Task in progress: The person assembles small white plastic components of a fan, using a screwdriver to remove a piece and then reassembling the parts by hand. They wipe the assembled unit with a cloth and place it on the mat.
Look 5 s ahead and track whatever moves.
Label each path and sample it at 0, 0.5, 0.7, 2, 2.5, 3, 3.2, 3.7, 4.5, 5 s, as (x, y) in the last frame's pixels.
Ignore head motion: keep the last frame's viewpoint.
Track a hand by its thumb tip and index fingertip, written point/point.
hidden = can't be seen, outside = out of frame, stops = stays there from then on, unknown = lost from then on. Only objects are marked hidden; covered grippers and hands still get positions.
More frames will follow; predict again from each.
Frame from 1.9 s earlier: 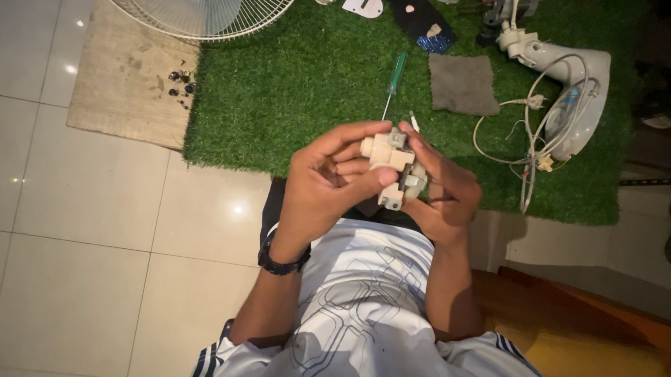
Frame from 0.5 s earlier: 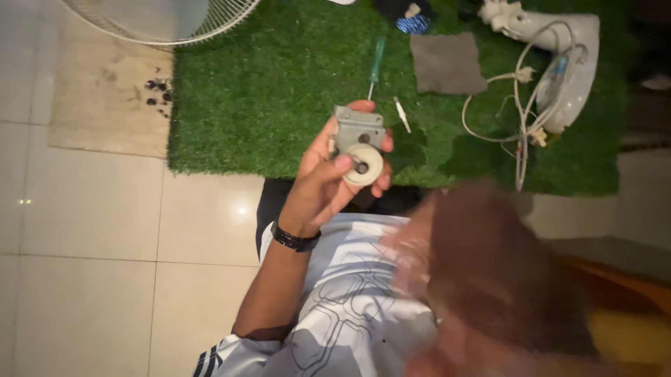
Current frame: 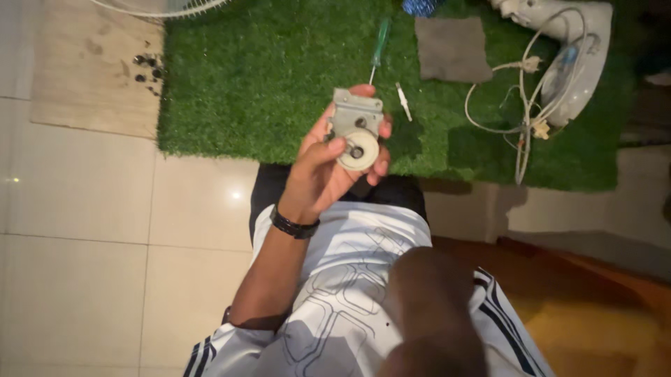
cream plastic fan gearbox with metal plate: (355, 130) (371, 144) (381, 145) (369, 131) (394, 190) (394, 208) (393, 218) (387, 203) (368, 160) (382, 174)
left hand: (342, 141)/(369, 90) (387, 181)/(360, 103) (386, 181)/(373, 104) (357, 132)/(359, 106) (363, 195)/(371, 140) (362, 217)/(366, 188) (358, 221)/(356, 199) (356, 201)/(347, 184) (345, 145)/(358, 148) (366, 203)/(387, 154)
right hand: (344, 252)/(365, 227) (422, 135)/(430, 133) (434, 136)/(410, 124) (399, 125)/(369, 117) (416, 219)/(408, 153) (420, 233)/(426, 195) (424, 224)/(421, 194) (422, 221)/(424, 205) (392, 161)/(364, 158) (415, 168)/(394, 173)

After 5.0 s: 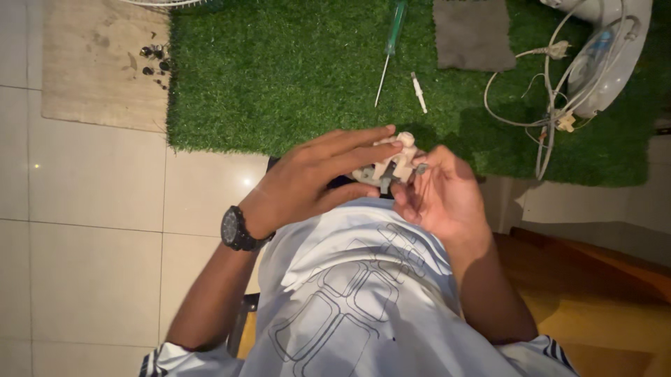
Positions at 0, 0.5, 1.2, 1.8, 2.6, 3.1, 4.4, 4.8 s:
cream plastic fan gearbox with metal plate: (393, 163) (410, 163) (410, 173) (423, 176) (422, 181) (409, 197) (417, 181) (420, 165)
left hand: (377, 197)/(400, 145) (395, 194)/(391, 140) (399, 182)/(393, 153) (413, 202)/(401, 171) (422, 210)/(413, 155) (424, 216)/(405, 182) (413, 212)/(395, 165) (399, 206)/(382, 129)
right hand: (429, 155)/(406, 161) (423, 190)/(438, 140) (433, 178)/(434, 151) (435, 189)/(446, 146) (438, 201)/(433, 156) (425, 213)/(427, 168) (438, 185)/(429, 154) (422, 193)/(439, 136)

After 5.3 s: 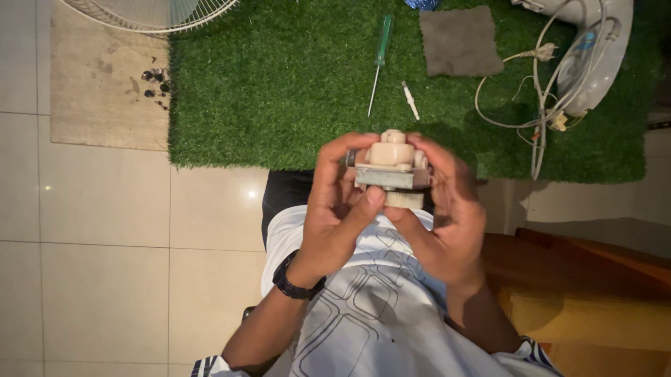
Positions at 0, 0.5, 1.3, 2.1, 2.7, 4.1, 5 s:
cream plastic fan gearbox with metal plate: (390, 169) (408, 208) (409, 221) (405, 187) (388, 192) (386, 190) (371, 172)
left hand: (383, 192)/(369, 139) (390, 232)/(383, 208) (386, 224)/(374, 212) (396, 224)/(391, 171) (361, 205)/(378, 173) (354, 193)/(382, 152) (352, 184)/(368, 145)
right hand: (384, 206)/(417, 143) (387, 239)/(448, 193) (398, 242)/(434, 215) (382, 217)/(450, 196) (382, 223)/(432, 186) (380, 224)/(426, 172) (359, 209)/(407, 148)

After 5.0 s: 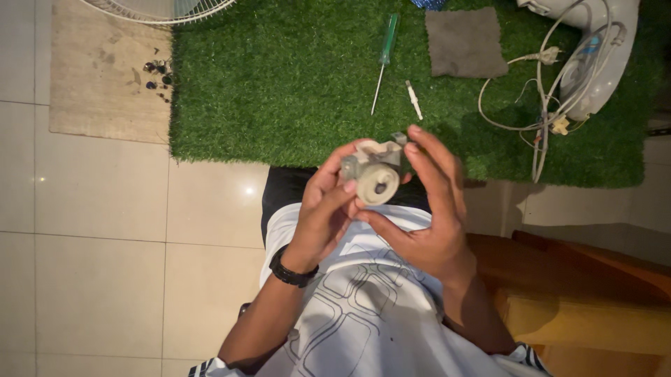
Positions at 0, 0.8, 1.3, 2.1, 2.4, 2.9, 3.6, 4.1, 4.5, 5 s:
cream plastic fan gearbox with metal plate: (374, 171) (338, 160) (332, 170) (335, 169) (336, 180) (340, 178) (349, 186) (316, 184) (308, 184) (321, 187)
small white plastic shaft: (414, 99) (412, 94) (405, 90) (387, 188) (373, 195) (370, 196) (378, 203) (364, 198) (394, 185) (387, 193)
left hand: (355, 182)/(371, 144) (316, 166)/(343, 144) (305, 172)/(343, 145) (312, 178)/(335, 140) (320, 208)/(335, 152) (335, 194)/(338, 133) (349, 195)/(351, 156) (304, 190)/(315, 146) (292, 185)/(306, 143) (308, 197)/(317, 150)
right hand: (361, 207)/(411, 146) (421, 102)/(426, 99) (405, 84)/(410, 80) (395, 200)/(404, 186) (373, 204)/(385, 195) (370, 206)/(376, 192) (393, 195)/(386, 220) (366, 211)/(367, 204) (402, 199)/(389, 193) (388, 204)/(379, 186)

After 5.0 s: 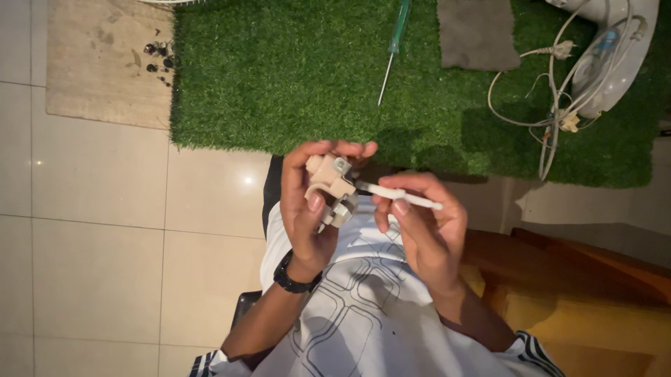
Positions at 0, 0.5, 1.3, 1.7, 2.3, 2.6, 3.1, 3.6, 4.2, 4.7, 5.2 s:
cream plastic fan gearbox with metal plate: (331, 186) (330, 185) (332, 181) (331, 181) (335, 182) (335, 180) (337, 179) (337, 176) (352, 179) (357, 171) (377, 135)
small white plastic shaft: (397, 195) (376, 202) (372, 196) (372, 195) (374, 193) (378, 193) (377, 193) (378, 190) hidden hidden (410, 140)
left hand: (318, 197)/(327, 148) (315, 190)/(326, 144) (321, 189)/(332, 143) (324, 185)/(330, 140) (329, 188)/(335, 145) (327, 185)/(333, 142) (329, 186)/(335, 143) (321, 186)/(332, 138) (347, 188)/(358, 141) (319, 173)/(364, 128) (330, 115)/(387, 70)
right hand: (397, 206)/(389, 187) (386, 201)/(378, 192) (383, 201)/(382, 191) (385, 198)/(381, 182) (384, 198)/(390, 176) (385, 201)/(390, 185) (397, 193)/(387, 191) (385, 201)/(386, 186) (402, 189)/(387, 213) (404, 194)/(382, 205) (415, 134)/(414, 132)

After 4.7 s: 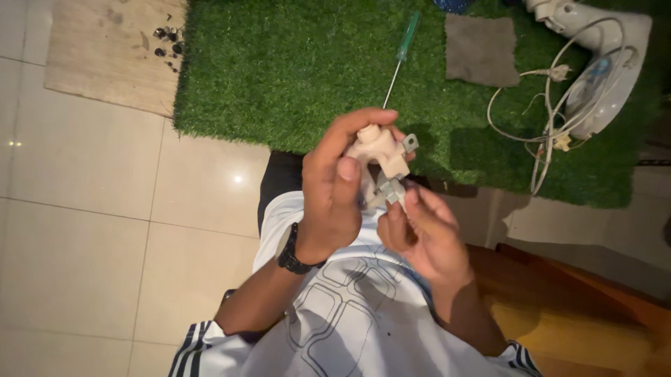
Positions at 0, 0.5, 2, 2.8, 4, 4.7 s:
cream plastic fan gearbox with metal plate: (381, 162) (411, 124) (451, 130) (385, 113) (357, 116) hidden
small white plastic shaft: hidden (417, 146) hidden (437, 118) stops
grey cloth: (481, 50) (481, 50) (481, 50) (481, 50) (481, 35) (371, 82)
left hand: (348, 160)/(387, 124) (372, 100)/(424, 64) (432, 159)/(448, 92) (365, 103)/(387, 77) (328, 94)/(361, 83) (325, 108)/(357, 92)
right hand: (414, 195)/(392, 205) (423, 141)/(421, 139) (462, 152)/(488, 92) (400, 123)/(392, 105) (496, 24)/(497, 25) (350, 138)/(347, 94)

